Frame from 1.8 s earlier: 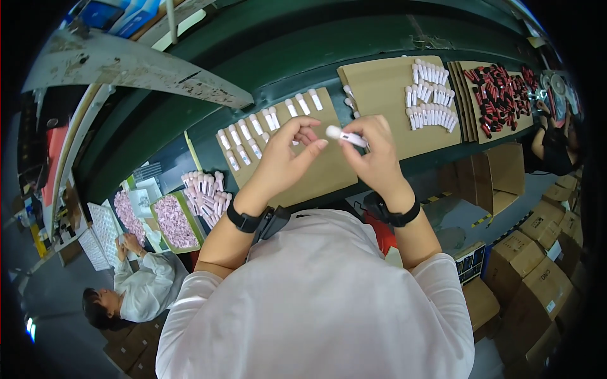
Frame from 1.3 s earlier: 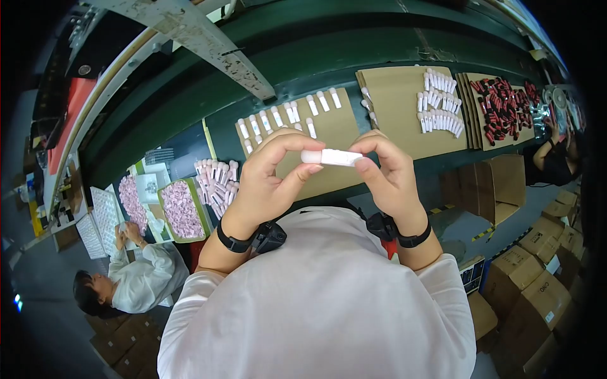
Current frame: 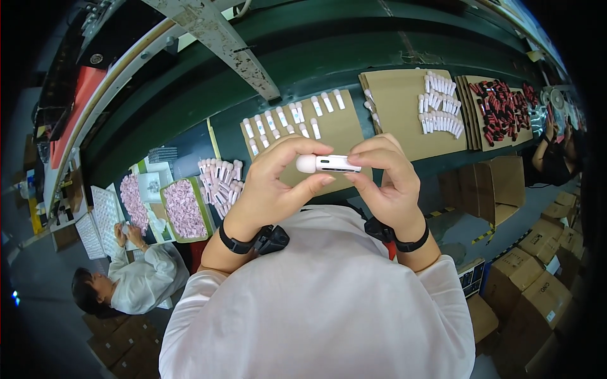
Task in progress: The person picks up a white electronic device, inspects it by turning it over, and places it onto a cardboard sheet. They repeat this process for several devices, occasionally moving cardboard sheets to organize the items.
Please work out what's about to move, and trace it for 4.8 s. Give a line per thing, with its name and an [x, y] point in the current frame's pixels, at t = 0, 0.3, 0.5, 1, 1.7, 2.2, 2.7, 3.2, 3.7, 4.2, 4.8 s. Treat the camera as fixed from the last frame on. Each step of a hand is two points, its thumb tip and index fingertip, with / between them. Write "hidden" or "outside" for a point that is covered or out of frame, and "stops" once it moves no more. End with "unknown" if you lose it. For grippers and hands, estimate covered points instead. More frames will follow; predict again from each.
white mini wand device: [328, 164] [333, 158] [336, 158] [327, 156] [329, 122] stops
white mini wand device: [423, 124] [423, 124] [423, 124] [423, 124] [423, 124] [420, 122] [340, 125] [311, 140] [310, 159] [316, 173] [335, 136]
left hand: [327, 175]/[325, 153] [327, 173]/[326, 154] [330, 171]/[329, 154] [321, 166]/[322, 147] [281, 157]/[279, 146] [288, 152]/[286, 142] [310, 146]/[308, 133] [306, 162]/[301, 142] [308, 173]/[307, 152] [312, 183]/[308, 161] [295, 156]/[293, 141]
right hand: [347, 174]/[352, 156] [349, 171]/[352, 152] [350, 169]/[352, 152] [337, 167]/[333, 154] [329, 131]/[334, 131] [417, 127]/[421, 127] [348, 136]/[356, 128] [323, 163]/[325, 145] [326, 172]/[328, 150] [328, 181]/[329, 160] [336, 146]/[338, 140]

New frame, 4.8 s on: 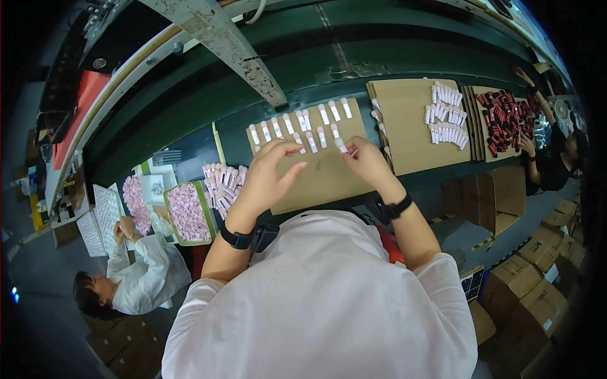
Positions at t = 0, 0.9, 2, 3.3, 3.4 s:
white mini wand device: [341, 146] [344, 132] stops
white mini wand device: [433, 134] [433, 134] [328, 172] [321, 180] [322, 180]
left hand: [303, 167]/[301, 152] [290, 164]/[289, 155] [318, 180]/[316, 163] [315, 187]/[314, 164] [316, 187]/[315, 164]
right hand: [342, 156]/[345, 149] [405, 125]/[407, 123] [334, 183]/[338, 166] [335, 189]/[336, 171] [335, 188]/[335, 170]

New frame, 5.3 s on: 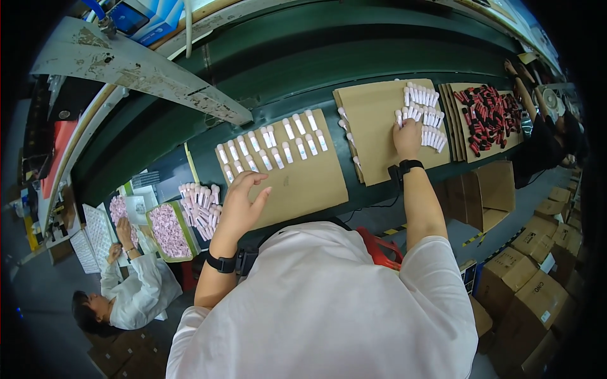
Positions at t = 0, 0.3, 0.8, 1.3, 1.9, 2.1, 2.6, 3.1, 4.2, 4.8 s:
white mini wand device: [399, 118] [347, 132] [282, 202] [267, 217] [254, 204] [237, 192] stops
white mini wand device: hidden hidden hidden hidden hidden hidden hidden hidden [292, 183] [276, 216]
right hand: [396, 124]/[406, 122] [352, 140]/[357, 134] [288, 205]/[287, 191] [275, 216]/[271, 203] [274, 205]/[267, 190] [286, 197]/[279, 179] [315, 191]/[309, 177] [345, 167]/[343, 157] [310, 185]/[311, 174] [274, 222]/[268, 209]

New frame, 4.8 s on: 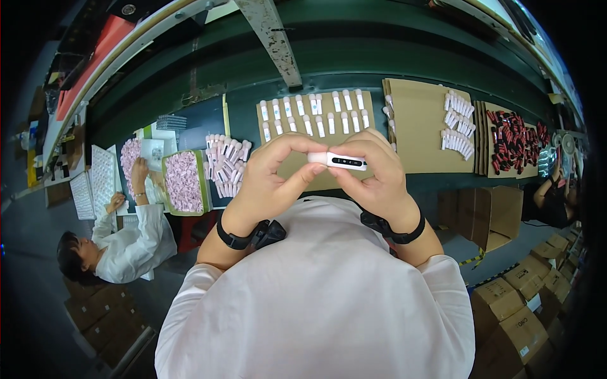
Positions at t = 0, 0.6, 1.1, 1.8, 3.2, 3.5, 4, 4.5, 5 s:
white mini wand device: [338, 160] [323, 148] [290, 155] [284, 153] stops
white mini wand device: hidden hidden hidden hidden [358, 133] [332, 146] [299, 153] [307, 153] [316, 154]
left hand: [321, 166]/[319, 150] [308, 157]/[312, 140] [267, 160]/[266, 153] [269, 159]/[267, 155] [331, 145]/[331, 133] [315, 157]/[313, 142] [298, 160]/[294, 149] [305, 163]/[300, 152] [311, 164]/[308, 150]
right hand: [333, 167]/[336, 149] [332, 155]/[329, 138] [293, 159]/[299, 158] [324, 135]/[330, 136] [351, 151]/[356, 136] [327, 160]/[330, 142] [315, 172]/[318, 147] [326, 168]/[323, 148] [355, 153]/[332, 143]

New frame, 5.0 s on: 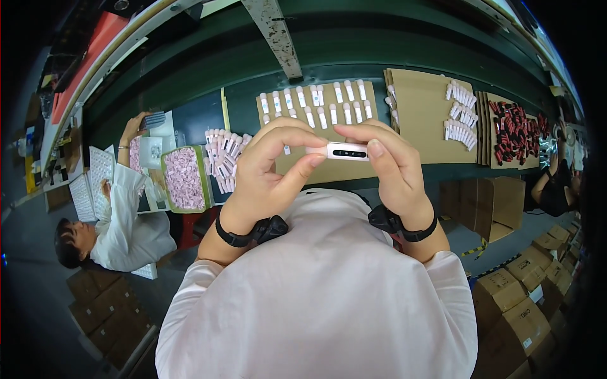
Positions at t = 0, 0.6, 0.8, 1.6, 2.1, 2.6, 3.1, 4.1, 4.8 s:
white mini wand device: [338, 151] [301, 144] stops
white mini wand device: hidden hidden hidden [446, 129] [388, 118] [337, 143] [321, 163] [295, 146] [317, 139]
left hand: [319, 158]/[317, 144] [262, 145]/[261, 135] [251, 156]/[249, 148] [273, 144]/[274, 138] [301, 132]/[300, 124] [319, 150]/[318, 134] [313, 168]/[311, 149] [296, 153]/[294, 133] [256, 152]/[253, 143]
right hand: [365, 147]/[340, 136] [304, 153]/[309, 149] [304, 148]/[312, 144] [437, 131]/[440, 133] [394, 130]/[398, 125] [342, 156]/[344, 138] [336, 169]/[338, 148] [314, 159]/[313, 137] [317, 144]/[324, 143]

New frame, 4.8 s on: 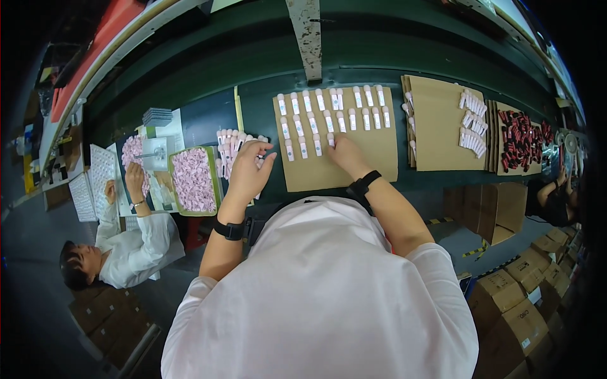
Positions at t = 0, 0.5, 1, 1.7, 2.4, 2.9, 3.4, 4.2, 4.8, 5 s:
white mini wand device: [463, 137] [463, 137] [458, 134] [453, 132] [408, 158] [391, 167] [380, 175] [355, 141] [346, 140] [340, 141]
left hand: [273, 156]/[269, 147] [284, 149]/[282, 141] [310, 148]/[308, 140] [314, 149]/[310, 141] [350, 162]/[351, 144] [349, 171]/[348, 150] [356, 179]/[359, 156] [331, 154]/[330, 137] [294, 155]/[293, 144] [291, 152]/[290, 144]
right hand: [329, 147]/[335, 145] [401, 122]/[404, 125] [449, 140]/[456, 140] [447, 136]/[452, 135] [369, 163]/[376, 141] [371, 170]/[377, 148] [372, 177]/[380, 158] [357, 152]/[360, 144] [343, 143]/[350, 143] [342, 142]/[348, 140]

